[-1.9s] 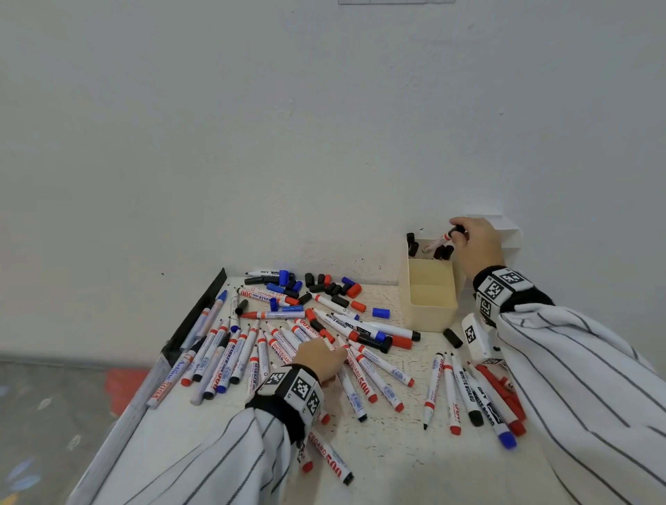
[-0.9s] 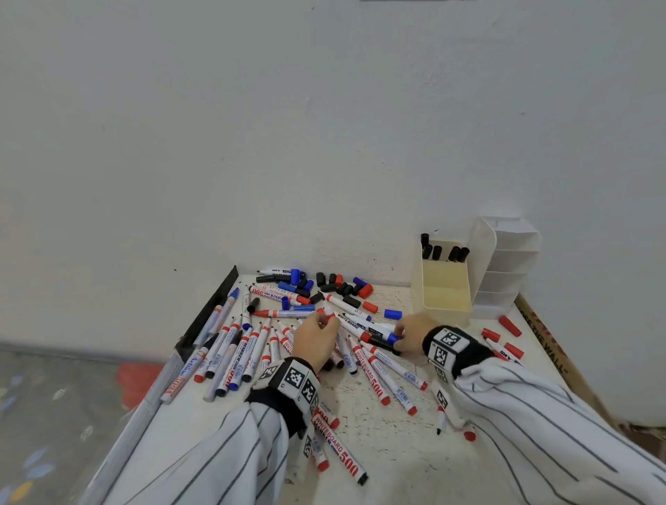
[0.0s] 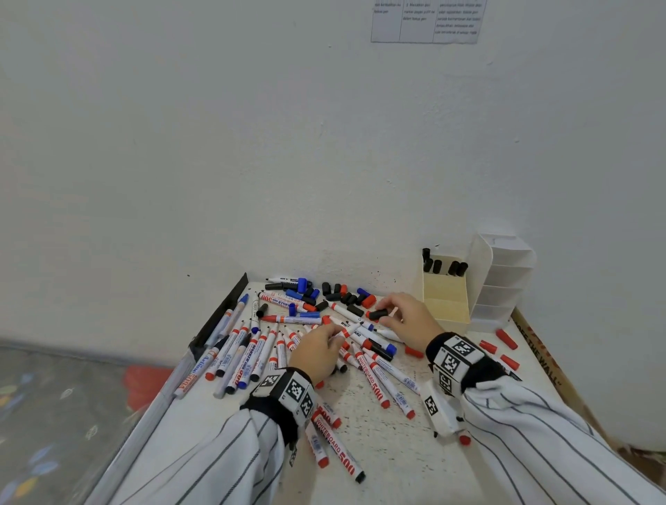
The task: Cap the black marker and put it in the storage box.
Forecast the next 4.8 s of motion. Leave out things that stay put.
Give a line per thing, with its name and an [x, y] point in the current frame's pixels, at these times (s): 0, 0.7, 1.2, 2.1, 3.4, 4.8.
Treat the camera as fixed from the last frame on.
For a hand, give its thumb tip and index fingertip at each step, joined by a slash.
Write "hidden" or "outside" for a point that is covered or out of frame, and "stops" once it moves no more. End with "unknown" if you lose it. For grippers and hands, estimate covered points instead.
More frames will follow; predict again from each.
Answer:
black-tipped white marker: [333, 338] [341, 340] [336, 349] [373, 347] [445, 256] hidden
black marker cap: [379, 313] [366, 330] [358, 337] [397, 328] [456, 244] hidden
black-tipped white marker: [338, 447] [338, 447] [338, 447] [339, 448] [342, 352] [309, 345]
left hand: [342, 332]/[344, 324] [345, 335]/[342, 322] [346, 336]/[337, 369] [333, 409]/[309, 396] [333, 326]/[334, 335] [313, 322]/[310, 324]
right hand: [380, 317]/[375, 308] [363, 308]/[376, 337] [355, 315]/[362, 341] [395, 308]/[405, 334] [455, 246]/[456, 237] [365, 289]/[360, 286]

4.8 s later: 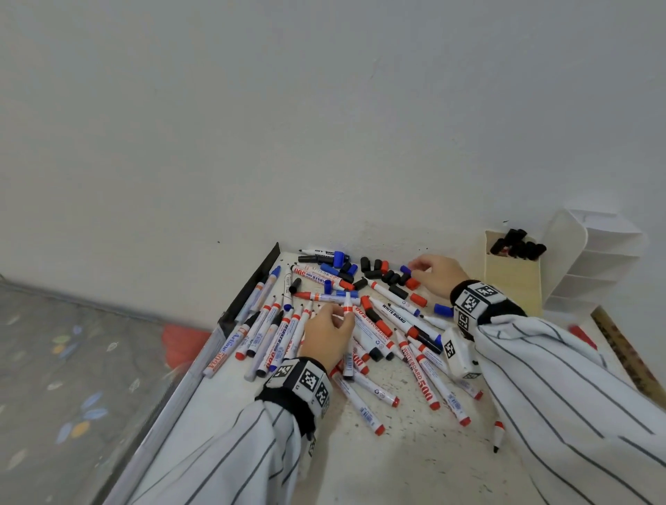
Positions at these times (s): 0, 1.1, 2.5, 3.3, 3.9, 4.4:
black-tipped white marker: [349, 335] [350, 343] [348, 338] [376, 349] [370, 341] [431, 249]
black marker cap: hidden [393, 280] [387, 305] [407, 337] [392, 327] [459, 232]
left hand: [353, 307]/[348, 308] [350, 311]/[347, 313] [370, 324]/[370, 316] [382, 346]/[380, 328] [380, 329]/[370, 361] [297, 326]/[291, 324]
right hand: [412, 270]/[407, 266] [392, 284]/[390, 285] [394, 303]/[382, 294] [405, 309]/[413, 347] [388, 302]/[394, 330] [452, 231]/[451, 222]

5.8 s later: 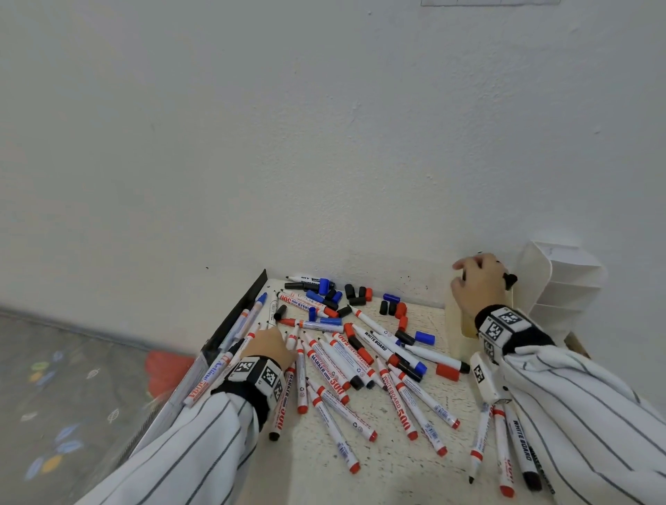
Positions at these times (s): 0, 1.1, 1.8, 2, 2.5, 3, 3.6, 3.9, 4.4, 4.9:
black-tipped white marker: hidden [289, 328] [320, 362] [328, 357] [348, 356] [364, 363] [405, 363] [482, 338] [523, 308] [502, 266]
black marker cap: hidden [359, 308] [351, 340] [357, 346] [376, 340] [388, 347] [434, 349] [521, 320] [565, 301] [526, 260]
red-tipped white marker: hidden hidden hidden hidden hidden hidden [425, 422] [425, 422] [430, 428] [405, 403]
left hand: [296, 342]/[278, 340] [286, 332]/[286, 325] [313, 359]/[320, 352] [325, 351]/[329, 346] [354, 349]/[354, 365] [372, 358]/[374, 381] [396, 372]/[397, 373] [409, 384]/[412, 373] [417, 400]/[423, 399] [428, 387]/[419, 385]
right hand: [458, 277]/[457, 266] [360, 312]/[354, 299] [350, 344]/[340, 333] [350, 328]/[359, 352] [377, 316]/[381, 346] [382, 327]/[390, 352] [435, 334]/[430, 338] [520, 304]/[512, 311] [559, 295]/[552, 294] [527, 259]/[519, 253]

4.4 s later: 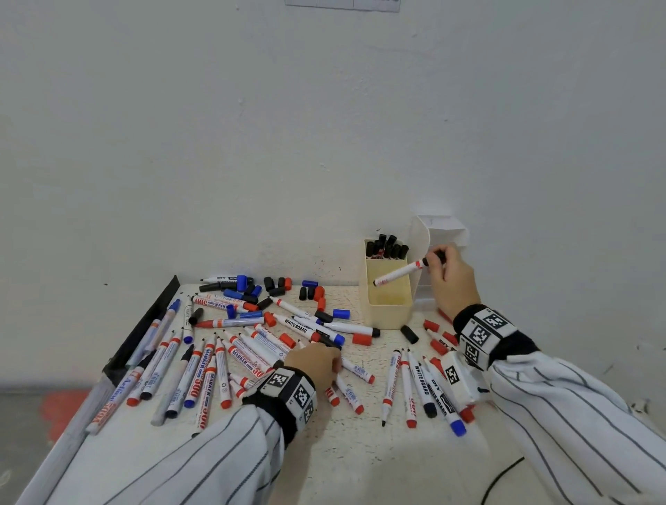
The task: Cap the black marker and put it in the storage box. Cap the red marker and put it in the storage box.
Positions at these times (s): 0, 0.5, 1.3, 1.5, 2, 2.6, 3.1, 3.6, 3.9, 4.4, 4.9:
black-tipped white marker: [407, 270] [391, 238] hidden hidden hidden hidden hidden hidden hidden hidden hidden
black marker cap: [435, 258] [408, 230] hidden hidden hidden hidden hidden hidden hidden hidden hidden
red-tipped white marker: [344, 388] [321, 372] [263, 324] [256, 327] [243, 345] [265, 345] [287, 357] [301, 365] [308, 373] [338, 355] [421, 274]
red marker cap: hidden hidden hidden hidden [294, 338] [293, 327] [308, 344] [324, 355] [329, 360] [357, 339] [442, 257]
left hand: [334, 368]/[340, 367] [342, 354]/[335, 355] [270, 323]/[268, 308] [260, 321]/[259, 313] [253, 344]/[248, 329] [270, 337]/[274, 326] [301, 354]/[303, 345] [307, 362]/[308, 357] [316, 364]/[317, 381] [349, 348]/[357, 367] [380, 400]/[405, 396]
right hand: [430, 254]/[426, 254] [408, 229]/[402, 225] [353, 255]/[349, 249] [294, 320]/[282, 310] [289, 342]/[284, 336] [295, 323]/[288, 314] [311, 327]/[313, 342] [327, 334]/[332, 363] [335, 339]/[340, 367] [354, 320]/[359, 343] [440, 255]/[438, 250]

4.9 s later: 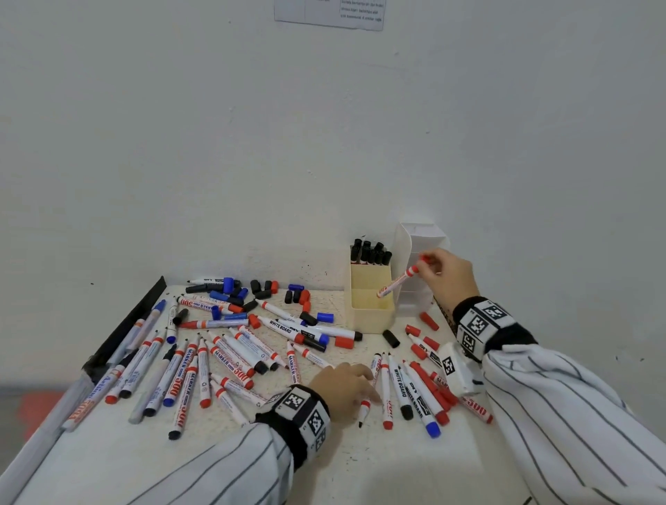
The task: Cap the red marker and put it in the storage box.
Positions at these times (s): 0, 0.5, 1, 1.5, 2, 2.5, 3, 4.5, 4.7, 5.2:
red-tipped white marker: [402, 279] [390, 280] [387, 286] stops
red marker cap: [421, 263] [399, 269] [393, 278] stops
black-tipped white marker: [369, 389] [351, 361] [302, 320] [253, 321] [214, 341] [217, 358] [222, 362] [238, 330] [249, 326] [349, 243]
black marker cap: [390, 338] [390, 338] [390, 338] [384, 335] [334, 320] hidden hidden hidden hidden hidden
black marker cap: hidden hidden hidden hidden [287, 296] [287, 296] [283, 305] [270, 313] [277, 311] [371, 227]
left hand: [358, 402]/[382, 398] [361, 354]/[369, 345] [305, 304]/[303, 288] [258, 313]/[256, 300] [223, 335]/[216, 321] [224, 337]/[220, 326] [230, 340]/[228, 332] [257, 322]/[266, 339] [269, 319]/[275, 339] [260, 337]/[256, 335]
right hand: [419, 261]/[417, 256] [395, 271]/[392, 270] [395, 315]/[395, 306] [381, 343]/[384, 335] [337, 322]/[327, 316] [292, 308]/[288, 293] [277, 310]/[276, 303] [267, 290]/[275, 312] [272, 288]/[282, 309] [368, 220]/[364, 220]

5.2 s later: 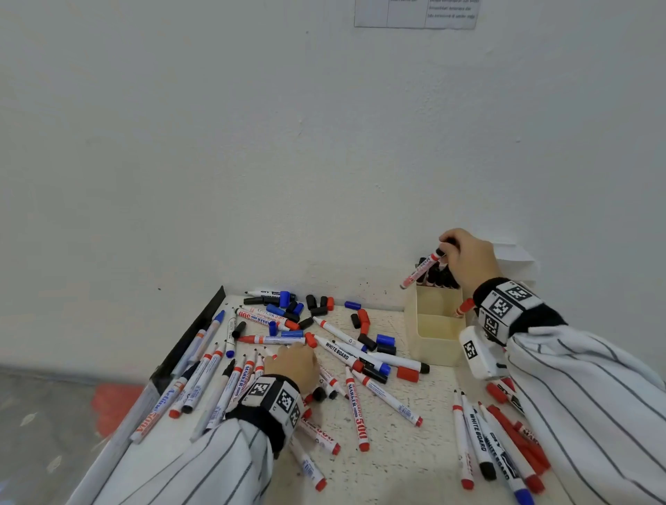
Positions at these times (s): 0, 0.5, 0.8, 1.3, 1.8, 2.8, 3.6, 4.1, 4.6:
black-tipped white marker: [425, 268] [437, 251] [426, 264] [421, 277] hidden hidden hidden hidden hidden
black marker cap: [445, 248] [456, 235] [436, 247] [425, 271] hidden hidden hidden hidden hidden
black-tipped white marker: hidden hidden hidden [312, 381] [310, 362] [247, 340] [285, 349] [284, 344] [262, 342]
black marker cap: hidden hidden hidden hidden hidden [315, 319] [310, 328] [309, 325] [280, 324]
left hand: [319, 360]/[314, 356] [319, 364]/[311, 357] [321, 363]/[313, 357] [321, 363]/[309, 359] [317, 360]/[300, 351] [252, 339]/[249, 333] [280, 347]/[287, 335] [287, 341]/[295, 338] [263, 337]/[276, 354]
right hand: [443, 241]/[438, 240] [470, 239]/[456, 227] [443, 248]/[429, 243] [425, 274]/[422, 267] [416, 273]/[415, 258] [308, 324]/[309, 317] [312, 330]/[300, 323] [308, 304]/[316, 329] [275, 306]/[282, 328]

